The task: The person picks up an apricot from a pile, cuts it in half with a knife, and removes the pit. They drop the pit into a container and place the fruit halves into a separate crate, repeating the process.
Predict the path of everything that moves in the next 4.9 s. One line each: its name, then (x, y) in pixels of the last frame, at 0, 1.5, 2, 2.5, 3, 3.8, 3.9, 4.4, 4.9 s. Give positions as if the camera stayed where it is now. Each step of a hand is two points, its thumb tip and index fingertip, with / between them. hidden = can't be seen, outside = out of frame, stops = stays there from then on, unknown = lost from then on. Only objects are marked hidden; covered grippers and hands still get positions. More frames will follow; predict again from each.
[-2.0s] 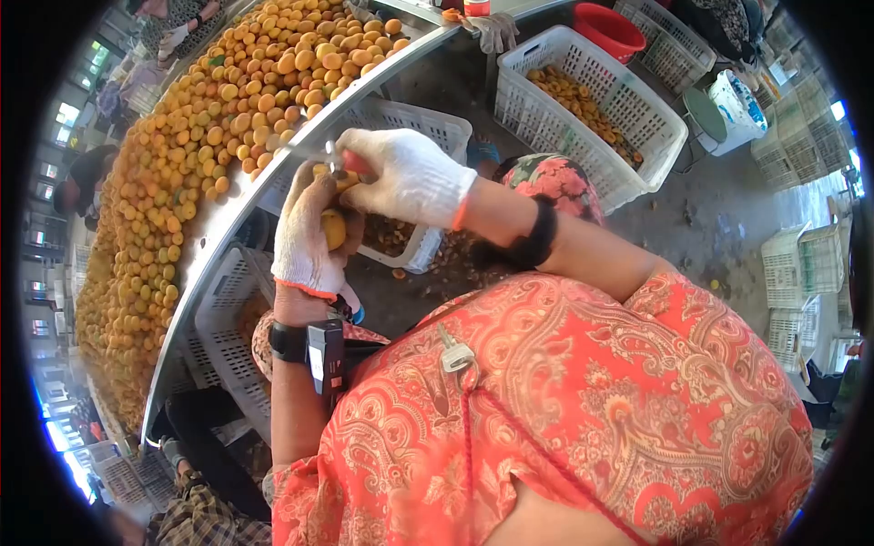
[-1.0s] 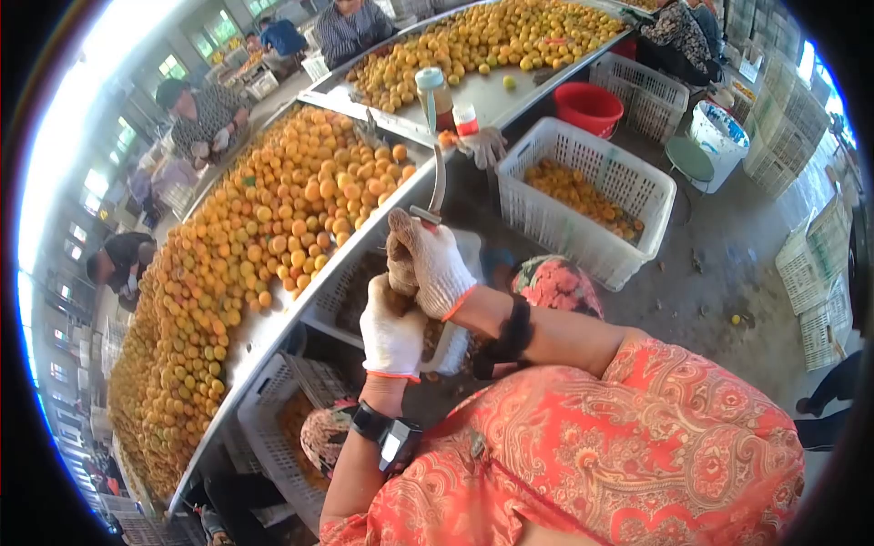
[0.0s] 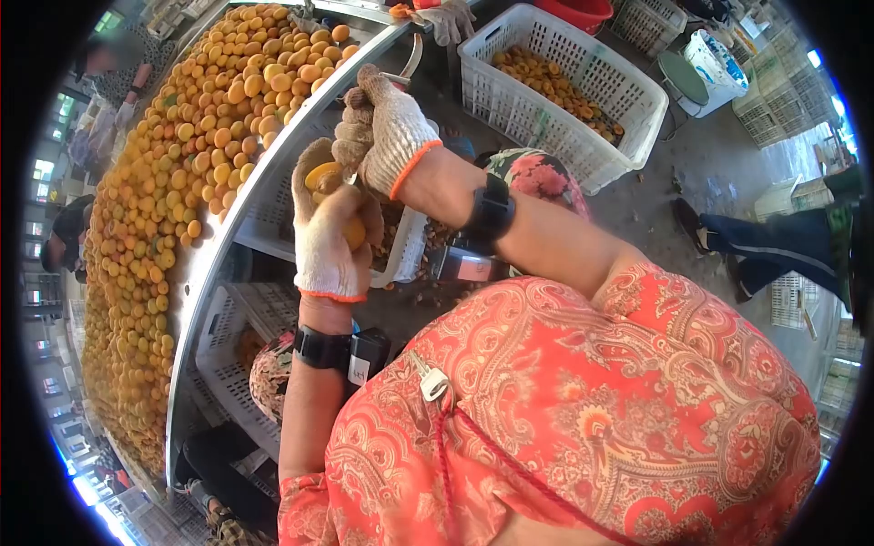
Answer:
curved knife with red handle: (395, 79) (322, 161) (261, 274) (352, 143) (378, 152) (324, 189) (318, 199) (305, 235) (312, 223)
yellow-orange apricot: (332, 191) (245, 313) (280, 320) hidden hidden hidden hidden hidden hidden
orange apricot: hidden hidden hidden hidden (278, 67) (278, 176) (268, 192) (237, 229) (268, 205)
left hand: (347, 184)/(332, 152) (182, 282)/(256, 276) (240, 281)/(282, 300) (143, 284)/(144, 269) (280, 94)/(287, 71) (280, 191)/(278, 151) (270, 208)/(267, 164) (244, 243)/(228, 197) (232, 223)/(274, 186)
right hand: (366, 67)/(358, 103) (311, 199)/(316, 179) (282, 288)/(267, 267) (355, 162)/(356, 171) (379, 165)/(390, 167) (324, 214)/(339, 208) (318, 227)/(337, 214) (310, 258)/(327, 240) (321, 246)/(324, 224)

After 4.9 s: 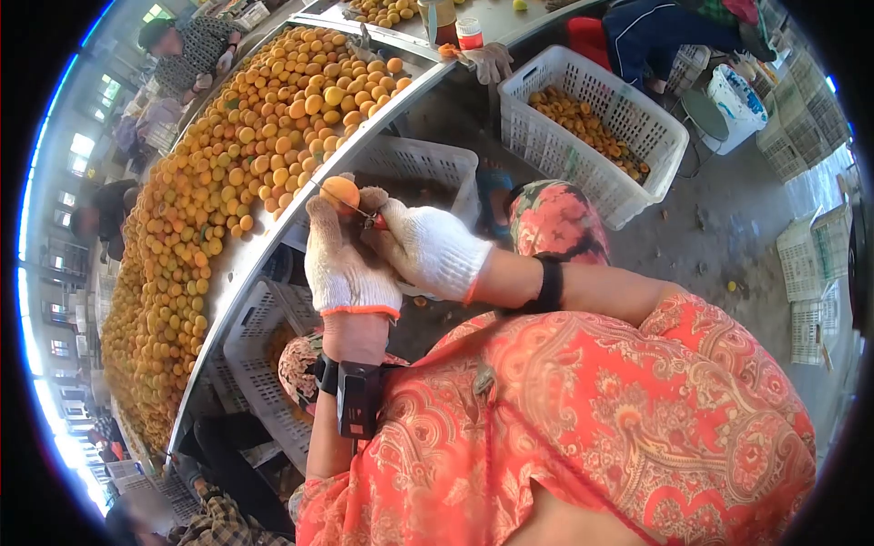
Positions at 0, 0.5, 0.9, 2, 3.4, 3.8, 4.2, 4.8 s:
curved knife with red handle: (370, 218) (375, 210) (378, 216) (382, 148) (366, 169) (358, 191) (399, 141) (403, 129)
orange apricot: (340, 195) (339, 187) (343, 188) hidden hidden hidden (380, 238) (362, 254)
left hand: (311, 203)/(345, 183) (312, 190)/(342, 179) (308, 185)/(348, 180) (380, 199)/(377, 164) (358, 206)/(385, 199) (354, 218)/(385, 206) (356, 241)/(379, 255) (338, 238)/(364, 217)
right hand: (376, 237)/(379, 221) (370, 231)/(381, 209) (379, 233)/(391, 223) (364, 173)/(371, 175) (362, 194)/(378, 200) (358, 216)/(369, 210) (383, 167)/(380, 182) (369, 170)/(384, 180)

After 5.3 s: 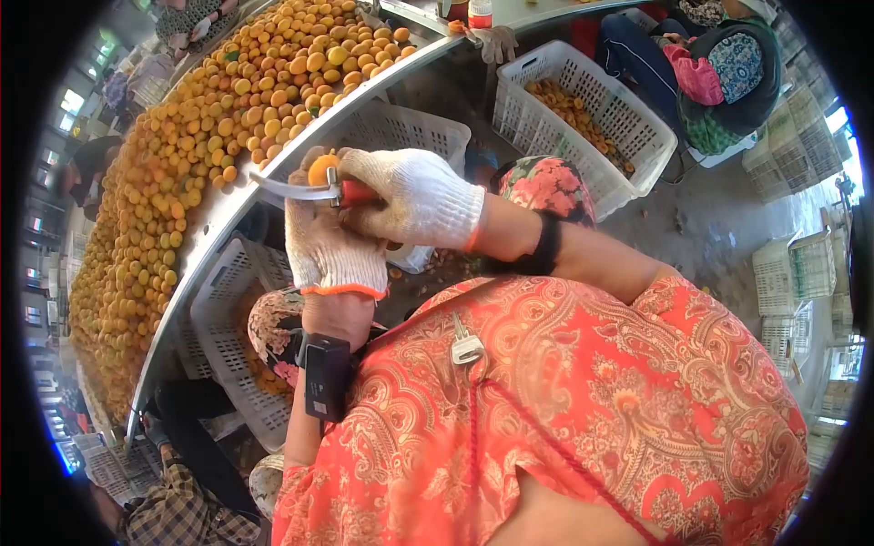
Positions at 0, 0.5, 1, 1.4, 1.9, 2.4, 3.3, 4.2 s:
curved knife with red handle: (332, 194) (366, 123) (495, 35) (494, 41) (479, 48) (469, 82) (474, 109) (433, 114)
orange apricot: (324, 172) (368, 184) (391, 179) (404, 185) (403, 172) hidden hidden hidden
left hand: (298, 177)/(321, 153) (379, 177)/(366, 134) (402, 181)/(396, 154) (405, 175)/(395, 152) (423, 179)/(412, 146) (301, 179)/(303, 175) (160, 185)/(161, 178) (291, 90)/(294, 81)
right hand: (347, 213)/(347, 181) (365, 155)/(370, 147) (442, 21)/(432, 51) (442, 23)/(450, 96) (442, 35)/(454, 94) (439, 77)/(443, 94) (445, 110)/(452, 125) (427, 123)/(433, 129)

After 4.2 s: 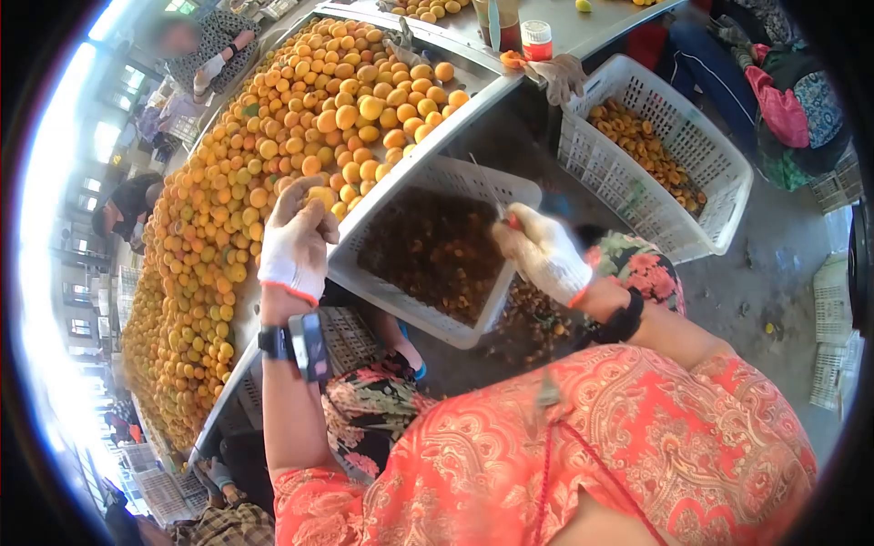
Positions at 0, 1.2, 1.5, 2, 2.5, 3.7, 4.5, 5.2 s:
curved knife with red handle: (505, 218) (433, 362) (437, 353) (439, 355) (448, 346) (460, 309) (472, 292) (381, 340)
yellow apricot: (321, 199) (367, 369) (374, 356) (391, 347) (408, 329) hidden hidden (395, 373)
left hand: (317, 200)/(318, 180) (360, 403)/(347, 308) (354, 385)/(347, 296) (355, 365)/(412, 320) (373, 343)/(406, 306) (458, 361)/(498, 309) (439, 309)/(471, 289) (376, 355)/(403, 355)
right hand: (499, 233)/(506, 239) (434, 397)/(456, 370) (438, 386)/(455, 364) (439, 389)/(451, 353) (451, 374)/(461, 350) (463, 355)/(472, 327) (477, 321)/(470, 299) (359, 348)/(368, 353)

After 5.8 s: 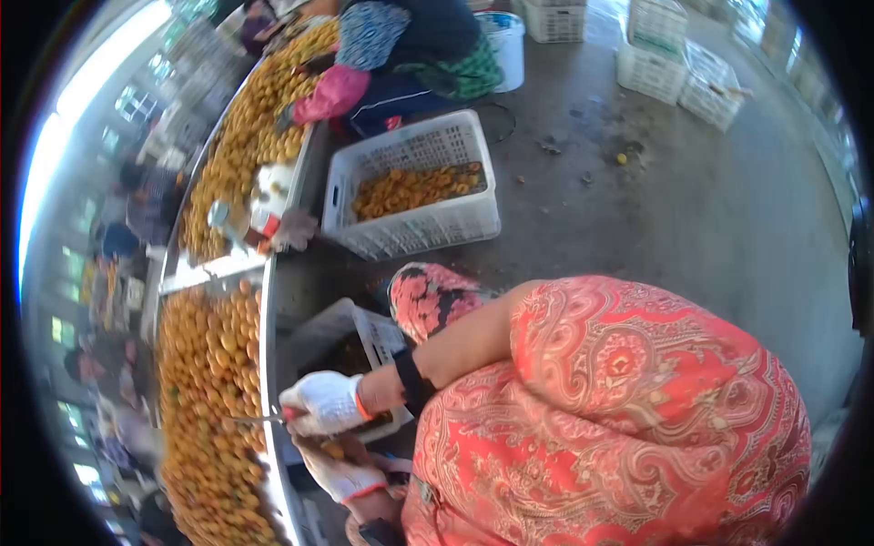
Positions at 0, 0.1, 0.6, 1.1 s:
curved knife with red handle: (280, 416) (285, 399) (287, 393) (290, 340)
left hand: (291, 438)/(301, 421) (292, 421)/(304, 411) (299, 413)/(329, 419) (306, 420)/(321, 402)
right hand: (295, 431)/(300, 421) (296, 415)/(303, 403) (304, 409)/(311, 399) (305, 378)/(316, 344)

